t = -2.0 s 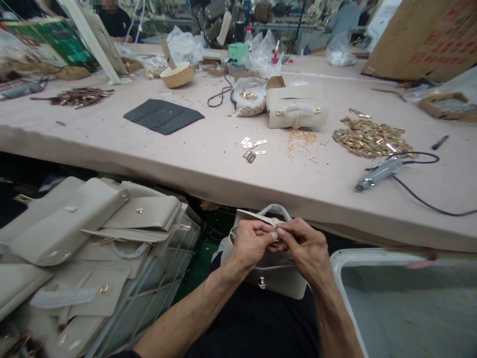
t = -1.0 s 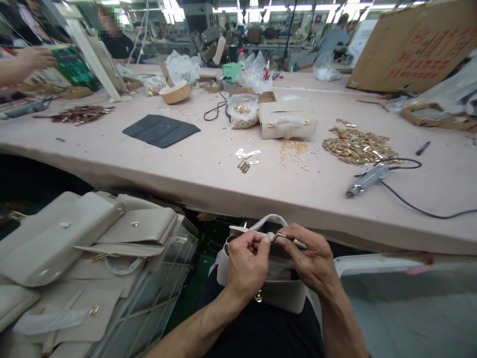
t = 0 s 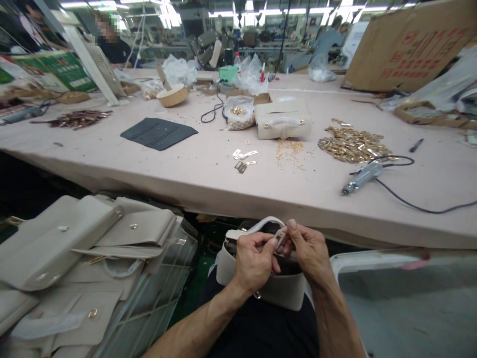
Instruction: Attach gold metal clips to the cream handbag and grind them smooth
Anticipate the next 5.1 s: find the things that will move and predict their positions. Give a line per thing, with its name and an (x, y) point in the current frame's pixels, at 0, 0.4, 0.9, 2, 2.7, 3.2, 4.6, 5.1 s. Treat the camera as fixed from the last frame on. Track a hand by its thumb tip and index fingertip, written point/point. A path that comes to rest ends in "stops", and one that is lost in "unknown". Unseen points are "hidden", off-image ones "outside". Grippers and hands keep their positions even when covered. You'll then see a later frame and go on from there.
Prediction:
cream handbag: (265, 275) (265, 274) (265, 275) (255, 317) (274, 346) outside hidden hidden
left hand: (280, 238)/(283, 244) (281, 241)/(286, 238) (282, 242)/(278, 240) (273, 246)/(269, 244) (286, 288)/(281, 281) (310, 336)/(302, 317) unknown
right hand: (284, 227)/(280, 240) (279, 230)/(279, 236) (277, 229)/(276, 238) (288, 295)/(281, 274) (317, 323)/(324, 291) (305, 315)/(304, 303) unknown

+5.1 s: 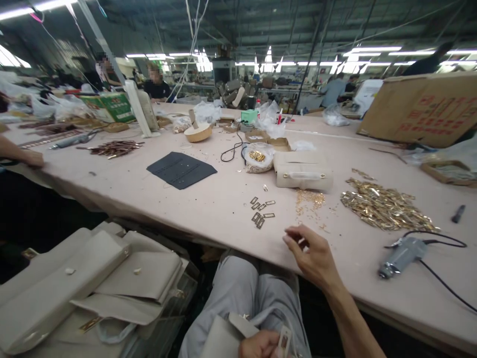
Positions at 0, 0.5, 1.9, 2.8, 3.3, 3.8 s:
gold metal clip plate: (269, 215) (268, 215) (287, 280) (279, 299) stops
right hand: (287, 241)/(286, 237) (271, 217)/(269, 212) (290, 284)/(288, 273) (282, 288)/(278, 286) (281, 287)/(278, 285) (286, 292)/(280, 284)

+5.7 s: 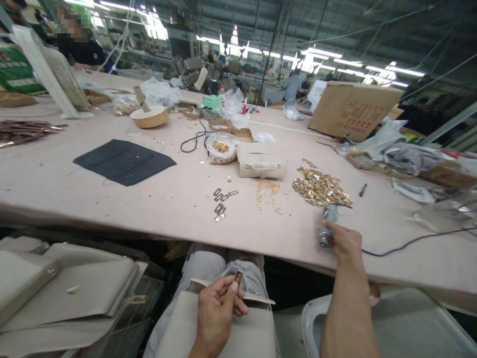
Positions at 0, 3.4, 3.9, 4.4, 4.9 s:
cream handbag: (224, 323) hidden hidden (265, 330) (247, 356)
gold metal clip plate: (238, 277) hidden hidden (265, 281) (256, 281)
grey corded rotary tool: (328, 225) (306, 193) (330, 211) (385, 252) (346, 281)
right hand: (326, 221)/(330, 224) (309, 181)/(304, 189) unknown

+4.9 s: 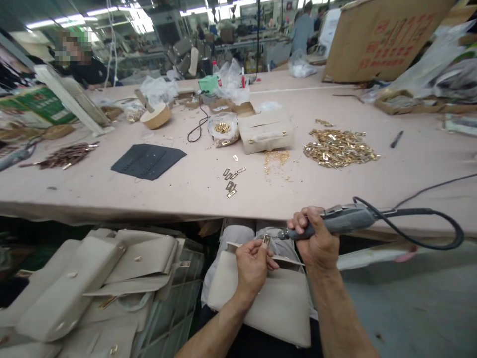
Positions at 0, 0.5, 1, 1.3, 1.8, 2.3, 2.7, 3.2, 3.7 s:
cream handbag: (262, 293) (260, 292) (259, 291) (258, 292) (259, 292) (254, 291) (250, 277) (251, 265) (249, 255)
grey corded rotary tool: (332, 222) (322, 221) (312, 220) (304, 219) (299, 215) (340, 175) (332, 157) (323, 159) (324, 158)
right hand: (309, 209)/(311, 217) (299, 209)/(304, 215) (287, 210)/(289, 217) (274, 217)/(281, 224) (270, 219)/(279, 226) (338, 160)/(337, 164) (330, 139)/(328, 148) (323, 144)/(321, 151) (319, 144)/(320, 149)

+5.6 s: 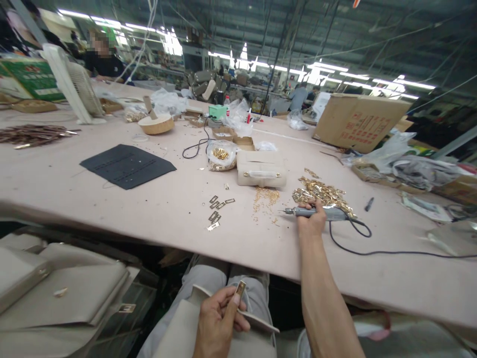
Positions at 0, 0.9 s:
cream handbag: (220, 330) outside
grey corded rotary tool: (319, 213) (298, 284)
right hand: (318, 197)/(317, 203) (281, 268)/(286, 270)

